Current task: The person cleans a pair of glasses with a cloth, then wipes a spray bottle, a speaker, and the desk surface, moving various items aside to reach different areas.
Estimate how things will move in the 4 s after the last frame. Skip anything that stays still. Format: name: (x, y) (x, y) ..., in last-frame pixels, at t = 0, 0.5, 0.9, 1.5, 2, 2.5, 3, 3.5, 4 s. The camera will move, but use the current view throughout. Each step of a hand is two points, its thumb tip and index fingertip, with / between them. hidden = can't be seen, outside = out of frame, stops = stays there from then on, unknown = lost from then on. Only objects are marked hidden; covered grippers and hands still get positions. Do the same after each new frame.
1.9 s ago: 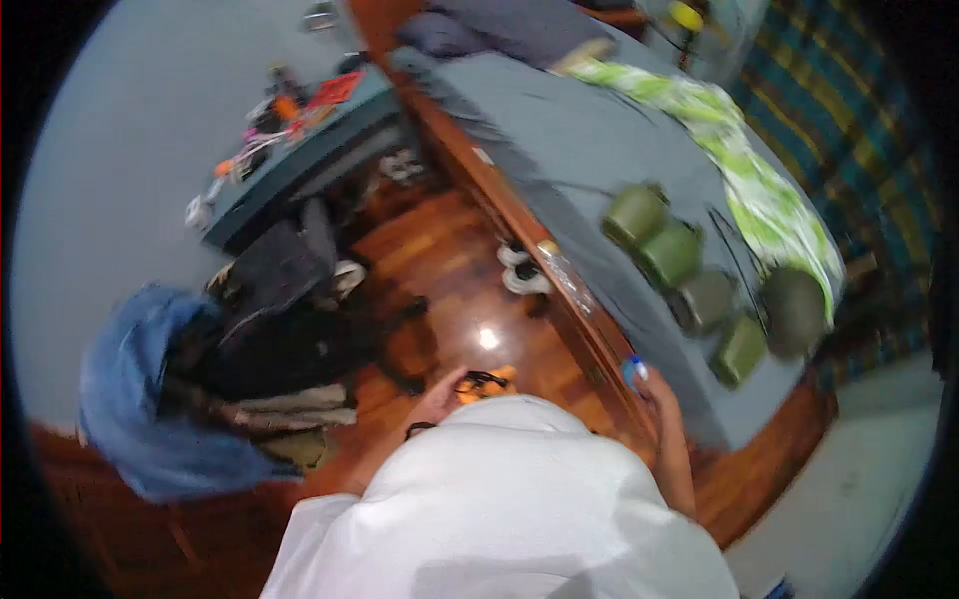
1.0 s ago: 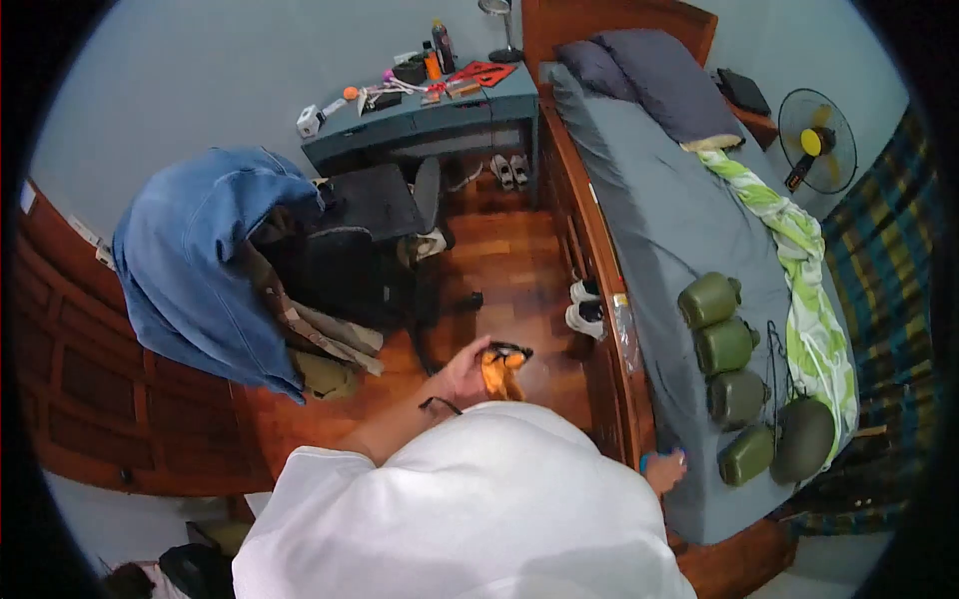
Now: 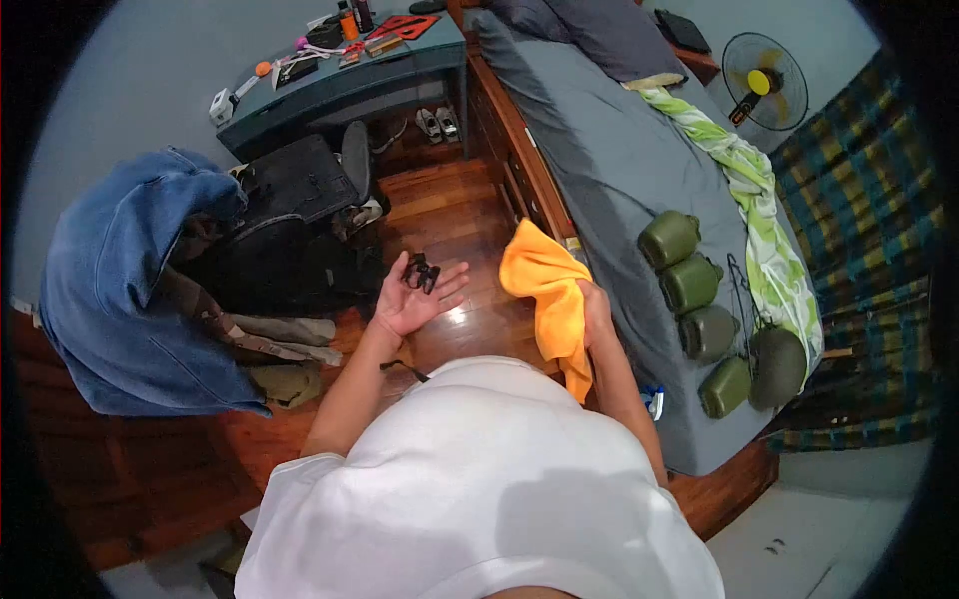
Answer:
orange cleaning cloth: (551, 297) (525, 287) (511, 280) (522, 262) (532, 272) (563, 283) (506, 145) (442, 61) (454, 18)
black-framed glasses: (421, 273) (477, 282) (451, 267) (411, 251) (444, 267) (483, 293) (456, 145) (388, 74) (423, 20)
left hand: (407, 247)/(437, 265) (451, 245)/(462, 266) (435, 227)/(456, 251) (388, 200)/(416, 233) (415, 227)/(435, 239) (453, 264)/(462, 274) (432, 132)/(441, 132) (370, 65)/(380, 69) (413, 15)/(417, 15)
right hand: (568, 277)/(550, 275) (544, 242)/(538, 239) (541, 258)/(537, 246) (683, 257)/(656, 239) (627, 248)/(616, 237) (631, 234)/(639, 215) (578, 161)/(581, 153) (500, 40)/(499, 38) (487, 17)/(490, 9)

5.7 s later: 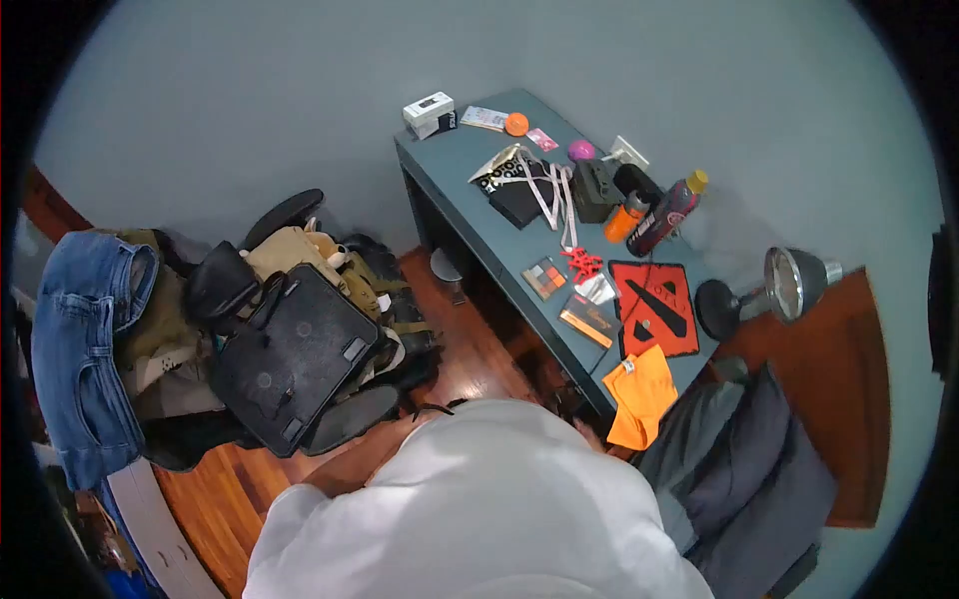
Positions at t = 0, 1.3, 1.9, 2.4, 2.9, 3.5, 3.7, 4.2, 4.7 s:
black-framed glasses: hidden hidden (505, 369) (337, 496) (388, 482) (395, 480) (397, 480) (403, 478) (394, 484)
left hand: (446, 412)/(454, 412) (441, 393)/(442, 389) (477, 379)/(502, 337) (357, 504)/(362, 486) (398, 486)/(412, 468) (418, 489)/(424, 474) (439, 477)/(442, 463) (403, 481)/(410, 471) (414, 492)/(411, 498)
right hand: (558, 426)/(565, 411) (549, 429)/(556, 417) (490, 360)/(483, 354) (467, 352)/(462, 348) (500, 396)/(493, 393) (539, 392)/(532, 387) (554, 401)/(545, 394) (548, 410)/(541, 401) (521, 394)/(517, 391)

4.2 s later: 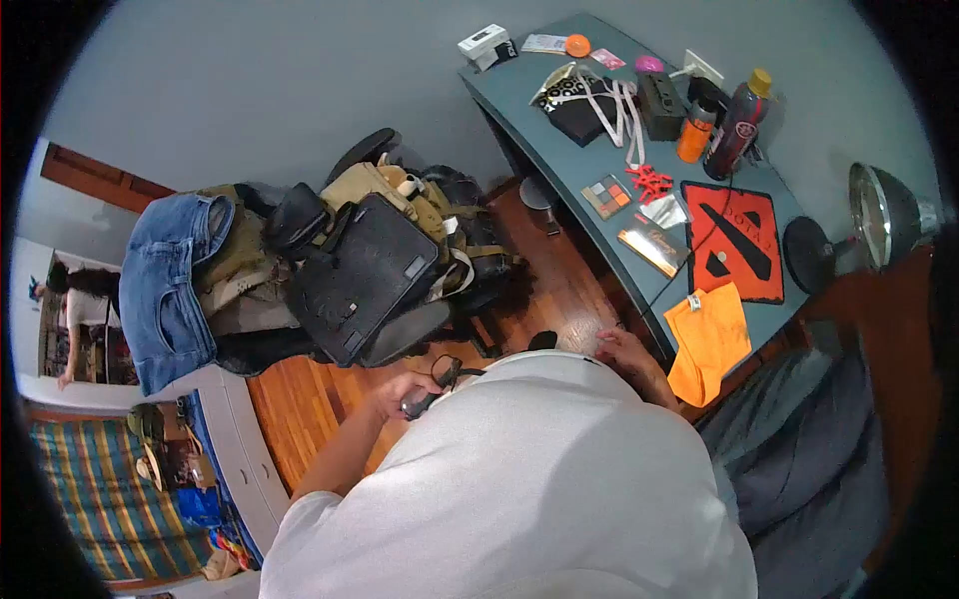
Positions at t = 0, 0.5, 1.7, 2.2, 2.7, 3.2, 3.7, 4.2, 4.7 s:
orange cleaning cloth: (707, 340) (707, 340) (708, 337) (716, 279) (509, 88) stops
stack of printed card packets: (545, 43) (545, 43) (545, 43) (545, 43) (545, 43) (545, 43) (538, 38) (535, 0) (584, 63)
left hand: (429, 392)/(440, 385) (442, 406)/(441, 413) (454, 367)/(459, 367) (481, 373)/(483, 357) (480, 159)/(478, 143) (476, 67)/(458, 56) (490, 58)/(470, 48) (492, 54)/(474, 43) (491, 49)/(480, 43)
right hand: (599, 341)/(595, 332) (573, 321)/(572, 318) (707, 355)/(710, 331) (746, 267)/(749, 250) (507, 68)/(501, 56) (533, 47)/(530, 20) (531, 39)/(542, 22) outside (575, 51)/(569, 59)

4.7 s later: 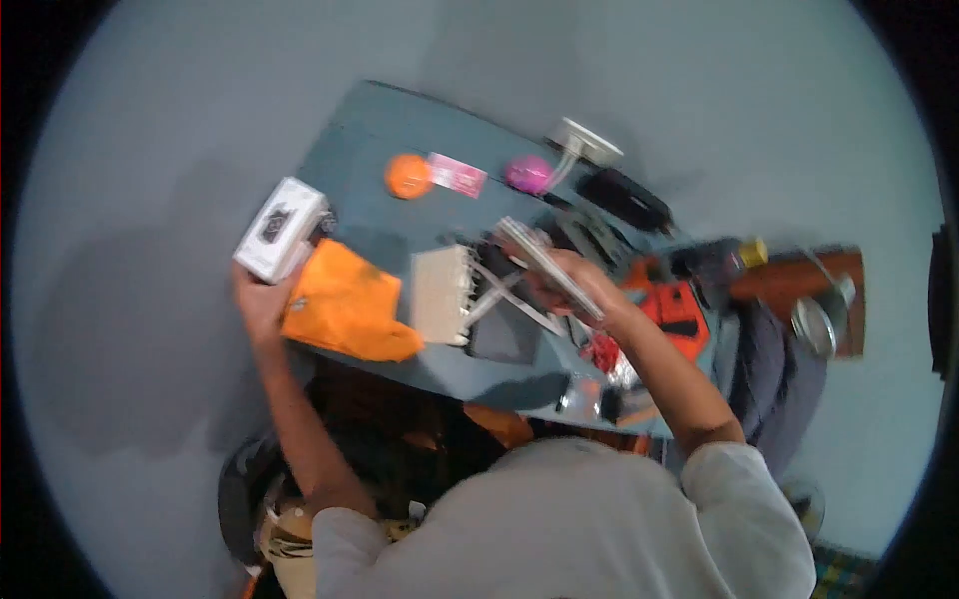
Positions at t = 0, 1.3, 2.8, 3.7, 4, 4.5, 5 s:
stack of small white and black boxes: (282, 229) (720, 351) (703, 332) stops
stack of printed card packets: (550, 270) (689, 396) stops
black and chrome desk lamp: (817, 310) (817, 310) (817, 310) (787, 298) (786, 298) (791, 299) (798, 303)
left hand: (298, 255)/(262, 241) (713, 375)/(705, 336) (688, 356)/(688, 307) (644, 368)/(646, 325) (643, 370)/(636, 326) (626, 376)/(618, 342) (581, 378)/(573, 363)
right hand: (539, 257)/(522, 269) (714, 401)/(723, 386) (724, 330)/(729, 303) (720, 281)/(720, 298) (714, 282)/(715, 296) (724, 286)/(719, 299) (728, 297)/(730, 278)

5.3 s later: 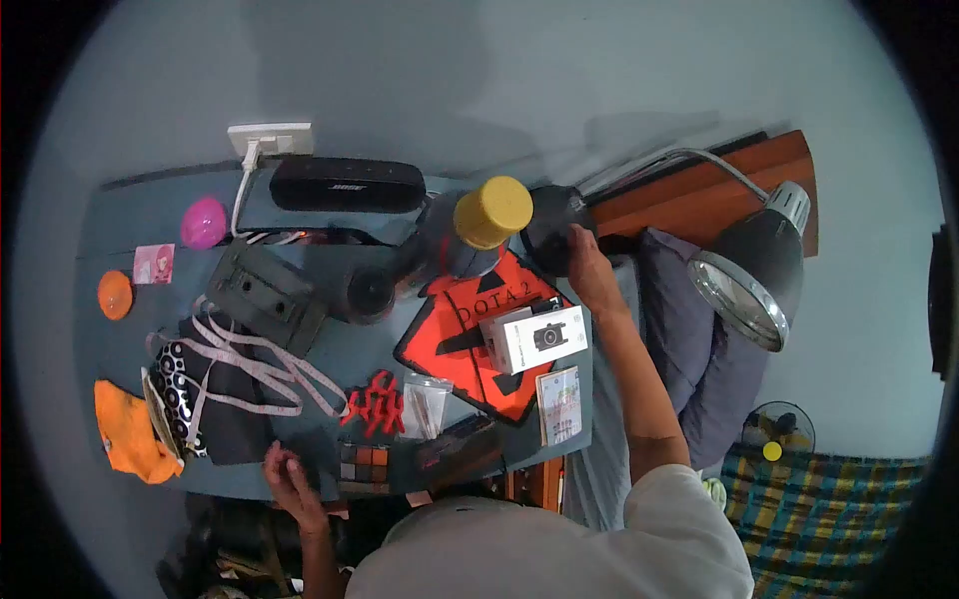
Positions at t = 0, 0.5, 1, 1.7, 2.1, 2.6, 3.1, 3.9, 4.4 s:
left hand: (288, 457)/(276, 438) (300, 459)/(286, 439) (302, 458)/(289, 439) (305, 453)/(296, 443) (300, 447)/(292, 439) (228, 194)/(214, 193) (277, 148)/(261, 148) (278, 140)/(254, 141) (274, 137)/(252, 138)
right hand: (580, 250)/(573, 225) (573, 244)/(570, 229) (568, 237)/(566, 221) (623, 346)/(624, 324) (587, 392)/(583, 382) (590, 390)/(590, 377) (596, 394)/(597, 381) stops

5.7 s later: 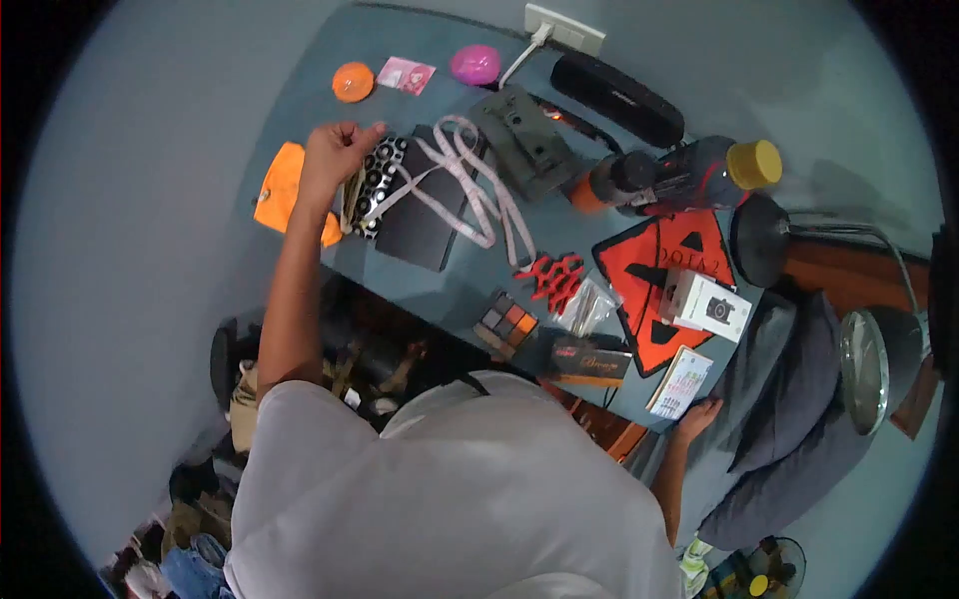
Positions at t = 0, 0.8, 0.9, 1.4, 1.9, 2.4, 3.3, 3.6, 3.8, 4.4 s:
orange cleaning cloth: (285, 192) (285, 192) (285, 192) (285, 192) (285, 192) (285, 192) (285, 192) (305, 194) (254, 210) (160, 363)
left hand: (381, 123)/(361, 150) (476, 450)/(479, 415) (478, 442)/(479, 415) (454, 422)/(476, 413) (469, 402)/(479, 398) (457, 493)/(465, 483) (285, 260)/(274, 252) (271, 196)/(256, 194) (240, 201)/(235, 203) (141, 360)/(140, 354)
right hand: (709, 398)/(714, 389) (711, 387)/(711, 375) (710, 389)/(709, 378) (712, 376)/(711, 362) (712, 382)/(711, 370) (712, 372)/(711, 364) (697, 429)/(703, 415) (559, 354)/(560, 337) (401, 270)/(386, 257) (297, 345)/(284, 346)

